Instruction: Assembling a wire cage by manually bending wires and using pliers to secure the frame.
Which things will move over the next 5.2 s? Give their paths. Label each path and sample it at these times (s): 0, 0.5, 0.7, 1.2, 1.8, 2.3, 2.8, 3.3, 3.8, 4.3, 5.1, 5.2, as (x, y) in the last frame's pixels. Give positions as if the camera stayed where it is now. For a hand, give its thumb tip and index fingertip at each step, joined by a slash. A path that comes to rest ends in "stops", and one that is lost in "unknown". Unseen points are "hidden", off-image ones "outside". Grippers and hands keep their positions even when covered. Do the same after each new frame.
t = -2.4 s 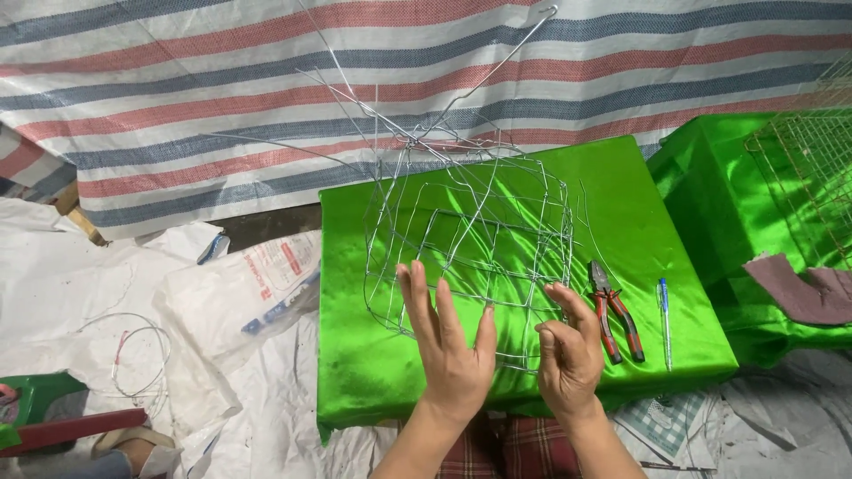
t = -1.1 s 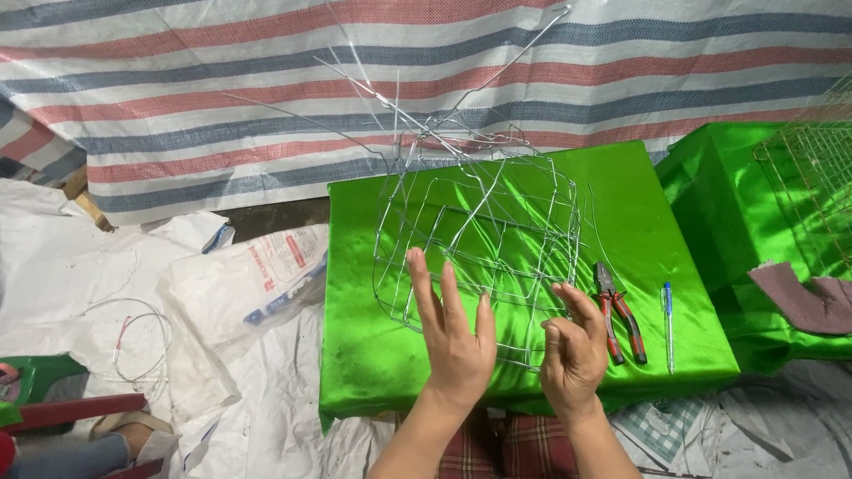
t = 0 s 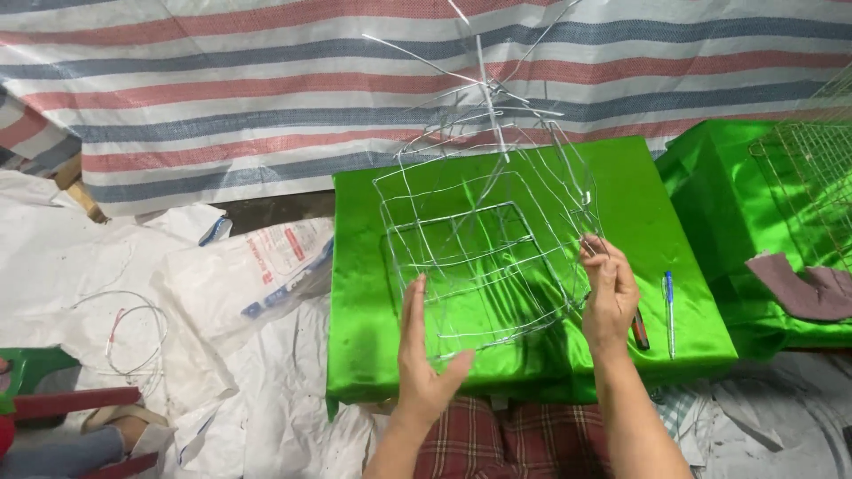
silver wire cage frame: (485, 229) (471, 256) (472, 261) (486, 269) (476, 266) (468, 267) (470, 269) stops
left hand: (470, 350)/(418, 287) (529, 412)/(468, 345) (529, 414)/(471, 345) (500, 347)/(483, 318) (503, 338)/(495, 305) (510, 343)/(500, 314) (506, 346)/(512, 321) (503, 339)/(512, 318) (494, 332)/(506, 315) (488, 325)/(505, 311) (415, 364)/(395, 350) (375, 337)/(341, 316)
right hand: (606, 262)/(587, 266) (586, 214)/(574, 200) (607, 245)/(602, 221) (533, 298)/(539, 275) (547, 269)/(548, 265) (525, 343)/(530, 331) (547, 325)/(543, 319) (551, 311)/(548, 305) (551, 311)/(547, 304) (550, 308)/(547, 300) (539, 337)/(553, 313) (541, 349)/(565, 324)

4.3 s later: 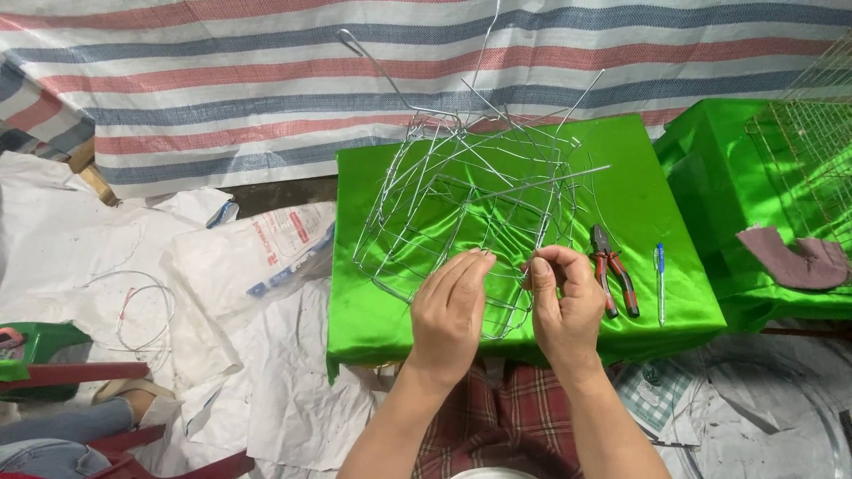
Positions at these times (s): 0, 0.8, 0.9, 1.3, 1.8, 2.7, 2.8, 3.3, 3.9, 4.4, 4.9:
silver wire cage frame: (466, 220) (466, 219) (468, 220) (472, 216) (479, 212) (476, 209) (471, 210) (473, 216) (468, 210) (471, 195) (455, 195)
left hand: (479, 273)/(494, 255) (410, 310)/(391, 293) (373, 290)/(341, 267) (419, 291)/(349, 255) (457, 272)/(363, 234) (437, 272)/(356, 239) (437, 274)/(355, 241) (479, 328)/(397, 290) (515, 312)/(437, 275) (454, 250)/(386, 220) (370, 236)/(349, 201)
right hand: (539, 260)/(537, 253) (528, 287)/(542, 264) (530, 298)/(552, 273) (513, 314)/(561, 274) (511, 301)/(543, 263) (523, 293)/(519, 273) (520, 298)/(523, 276) (618, 228)/(608, 205) (594, 137)/(545, 147) (632, 201)/(571, 203) (575, 297)/(537, 278)

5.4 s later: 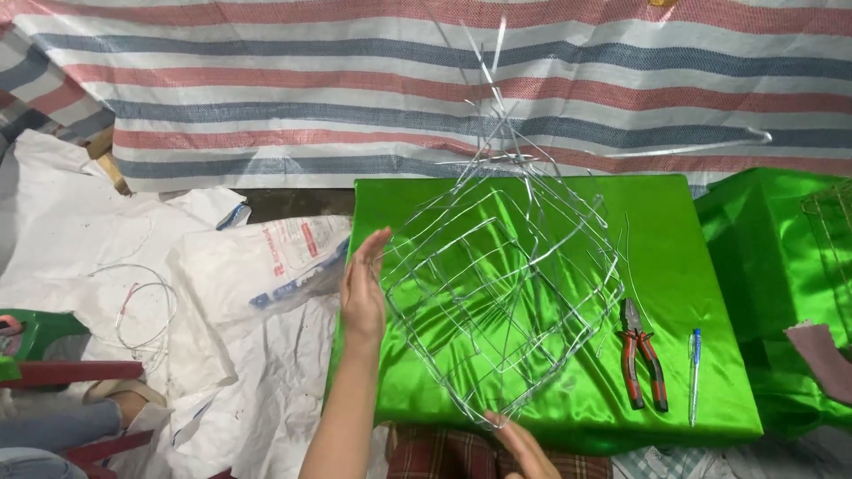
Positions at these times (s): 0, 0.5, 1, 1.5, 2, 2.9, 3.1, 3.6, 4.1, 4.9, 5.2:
silver wire cage frame: (503, 279) (507, 277) (497, 291) (507, 292) (512, 297) (519, 285) (519, 284) (520, 284) (515, 283) (507, 293) (506, 293)
left hand: (358, 257)/(379, 235) (360, 249)/(375, 218) (504, 330)/(431, 253) (511, 284)/(479, 237) (504, 307)/(495, 268) (502, 304)/(489, 276) (502, 303)/(491, 276) (496, 304)/(491, 280) (487, 302)/(486, 281) (491, 304)/(484, 277) (501, 313)/(470, 285)
right hand: (509, 474)/(489, 413) outside/(483, 420) (609, 358)/(611, 322) (564, 238)/(556, 203) (562, 267)/(560, 237) (620, 231)/(605, 200) (617, 233)/(608, 205) (613, 236)/(601, 224) (599, 253)/(599, 231) (601, 256)/(602, 237) (619, 262)/(617, 238)

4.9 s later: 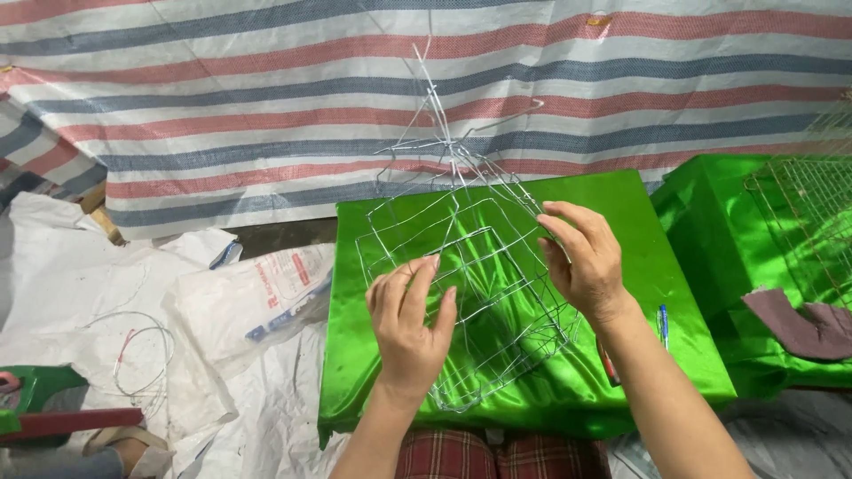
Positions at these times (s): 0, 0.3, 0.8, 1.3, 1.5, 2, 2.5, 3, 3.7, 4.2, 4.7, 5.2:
left hand: (450, 289)/(439, 264) (458, 294)/(423, 268) (482, 294)/(481, 260) (464, 282)/(483, 252) (468, 282)/(482, 256) (462, 280)/(488, 255) (462, 278)/(489, 246) (448, 287)/(488, 253) (458, 290)/(490, 259) (460, 328)/(386, 265) (436, 308)/(410, 256) (395, 290)/(394, 246)
right hand: (542, 237)/(539, 218) (553, 237)/(546, 216) (509, 297)/(499, 239) (509, 267)/(487, 249) (508, 270)/(488, 256) (579, 246)/(533, 208) (543, 255)/(520, 209) (536, 256)/(518, 219) (539, 260)/(520, 217) (541, 268)/(527, 213) (539, 270)/(524, 220) (524, 303)/(514, 251)

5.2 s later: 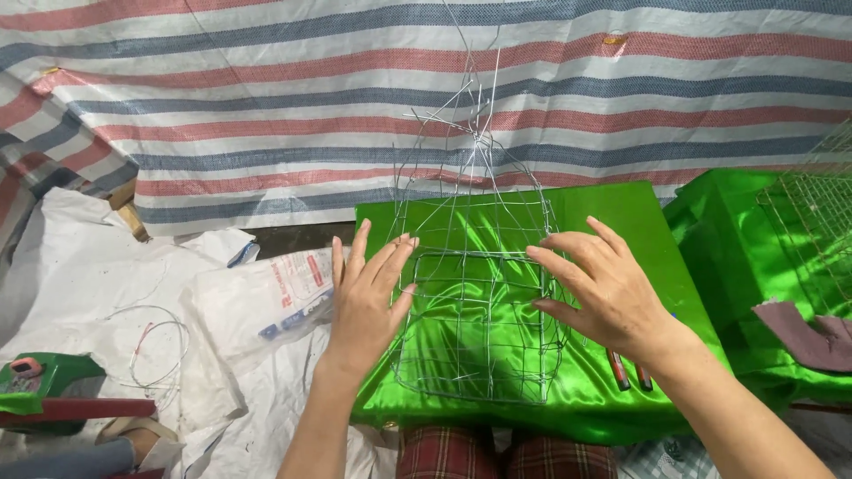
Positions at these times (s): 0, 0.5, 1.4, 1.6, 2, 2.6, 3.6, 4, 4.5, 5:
left hand: (414, 284)/(415, 240) (415, 292)/(415, 240) (469, 282)/(494, 253) (469, 281)/(496, 259) (467, 282)/(495, 265) (467, 284)/(495, 269) (478, 282)/(493, 274) (477, 283)/(496, 273) (504, 314)/(508, 268) (473, 214)/(476, 180)
right hand: (537, 301)/(529, 249) (543, 304)/(540, 244) (540, 293)/(539, 252) (540, 291)/(541, 253) (536, 293)/(539, 259) (545, 295)/(560, 229) (518, 217)/(503, 200) (520, 216)/(505, 195) (506, 217)/(521, 170) (526, 143)/(514, 130)

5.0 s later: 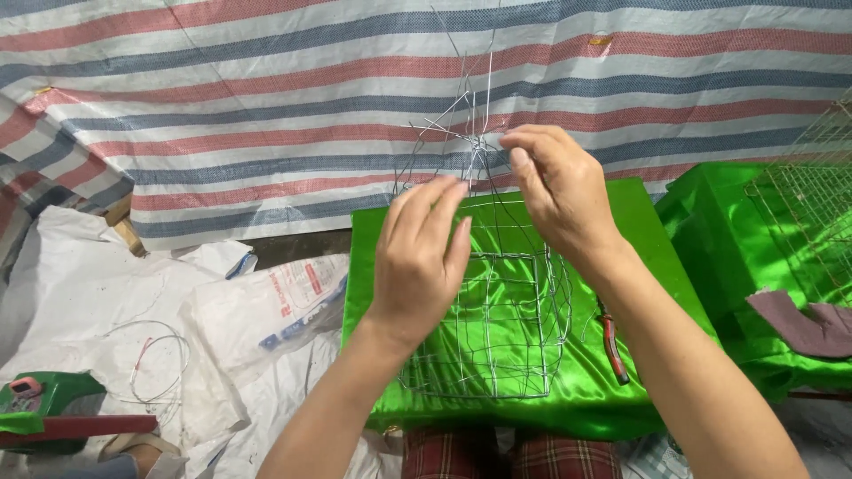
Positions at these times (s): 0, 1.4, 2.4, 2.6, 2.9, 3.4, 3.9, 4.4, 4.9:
silver wire cage frame: (479, 266) (485, 275) (480, 285) (480, 283) (481, 281) (482, 275) (478, 279) (458, 268) (459, 268)
left hand: (466, 219)/(468, 185) (472, 166)/(472, 158) (479, 174)/(485, 159) (480, 176)/(489, 166) (481, 178)/(487, 168) (486, 190)/(487, 179) (482, 191)/(463, 143) (387, 252)/(386, 216) (444, 291)/(412, 234)
right hand: (515, 148)/(503, 135) (508, 137)/(509, 145) (503, 152)/(499, 149) (512, 147)/(509, 148) (521, 137)/(517, 140) (523, 131)/(519, 134) (520, 146)/(520, 144) (551, 249)/(557, 231) (548, 306)/(569, 264)

